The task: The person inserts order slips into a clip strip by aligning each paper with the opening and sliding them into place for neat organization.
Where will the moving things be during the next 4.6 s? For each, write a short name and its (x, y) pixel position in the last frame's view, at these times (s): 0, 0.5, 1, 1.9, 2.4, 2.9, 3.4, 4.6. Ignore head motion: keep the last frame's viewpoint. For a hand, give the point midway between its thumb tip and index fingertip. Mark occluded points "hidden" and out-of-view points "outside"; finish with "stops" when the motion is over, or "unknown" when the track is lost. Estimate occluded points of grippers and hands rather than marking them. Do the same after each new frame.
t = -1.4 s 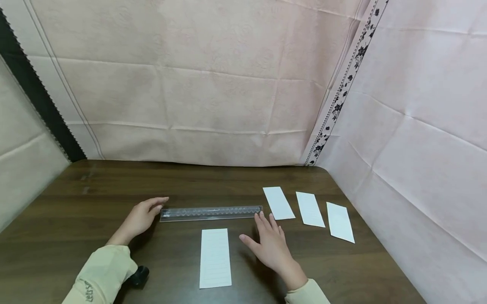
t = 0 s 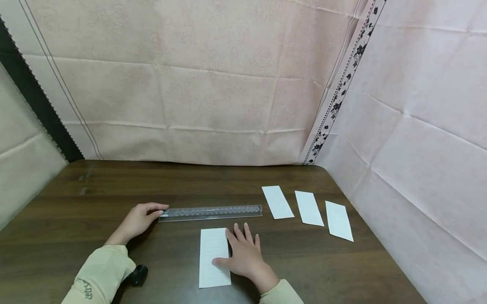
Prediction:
white paper order slip: (215, 258) (214, 258) (205, 263) (196, 251) (189, 244) (182, 242) (177, 239) (167, 232)
right hand: (217, 245) (213, 248) (207, 252) (197, 246) (191, 242) (184, 241) (180, 237) (169, 233)

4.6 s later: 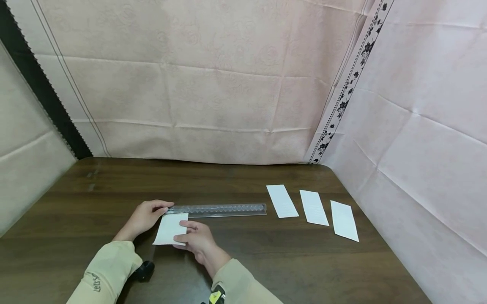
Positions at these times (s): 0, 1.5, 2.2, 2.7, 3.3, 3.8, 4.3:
white paper order slip: (172, 229) (178, 222) (184, 223) (188, 222) (192, 223) (196, 223) (199, 223)
right hand: (174, 230) (179, 225) (186, 226) (189, 226) (194, 226) (198, 226) (201, 226)

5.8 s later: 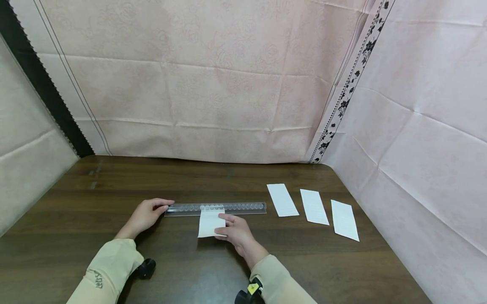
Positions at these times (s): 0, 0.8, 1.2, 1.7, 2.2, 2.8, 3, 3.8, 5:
white paper order slip: (212, 221) (221, 221) (223, 221) (227, 221) (229, 221) (232, 221) (234, 221) (241, 221) (251, 221)
right hand: (214, 224) (223, 223) (225, 224) (229, 223) unknown

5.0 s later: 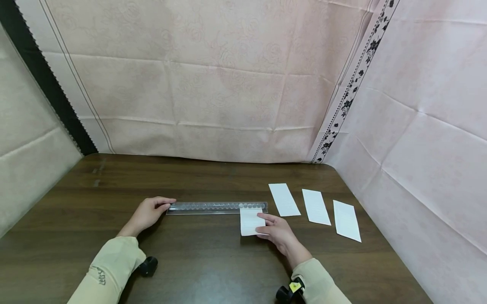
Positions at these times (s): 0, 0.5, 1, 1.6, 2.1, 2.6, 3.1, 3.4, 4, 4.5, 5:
right hand: (254, 222) (256, 222) (256, 222) (257, 222) (258, 222) (259, 222) (260, 221) (264, 222) (271, 221) (280, 216) (288, 211)

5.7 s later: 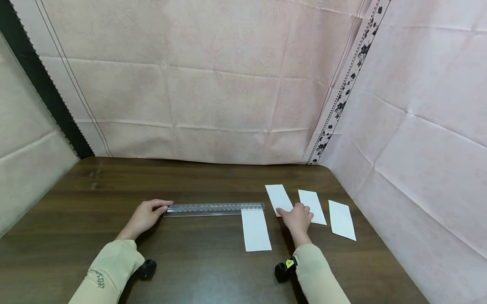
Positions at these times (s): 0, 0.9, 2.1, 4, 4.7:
white paper order slip: (279, 200) (278, 199) (280, 197) (272, 195) (266, 196)
right hand: (284, 209) (281, 213) (284, 210) (275, 205) (270, 206)

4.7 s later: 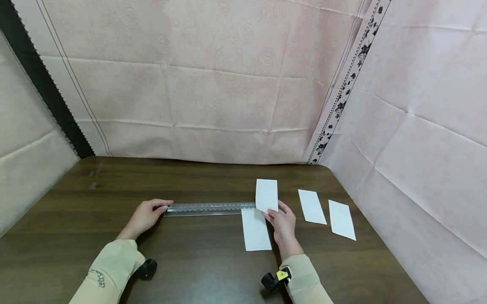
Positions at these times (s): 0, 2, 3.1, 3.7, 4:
white paper order slip: (266, 196) (249, 199) (237, 203) (232, 206) (231, 206)
right hand: (270, 205) (252, 211) (240, 215) (236, 216) (234, 217)

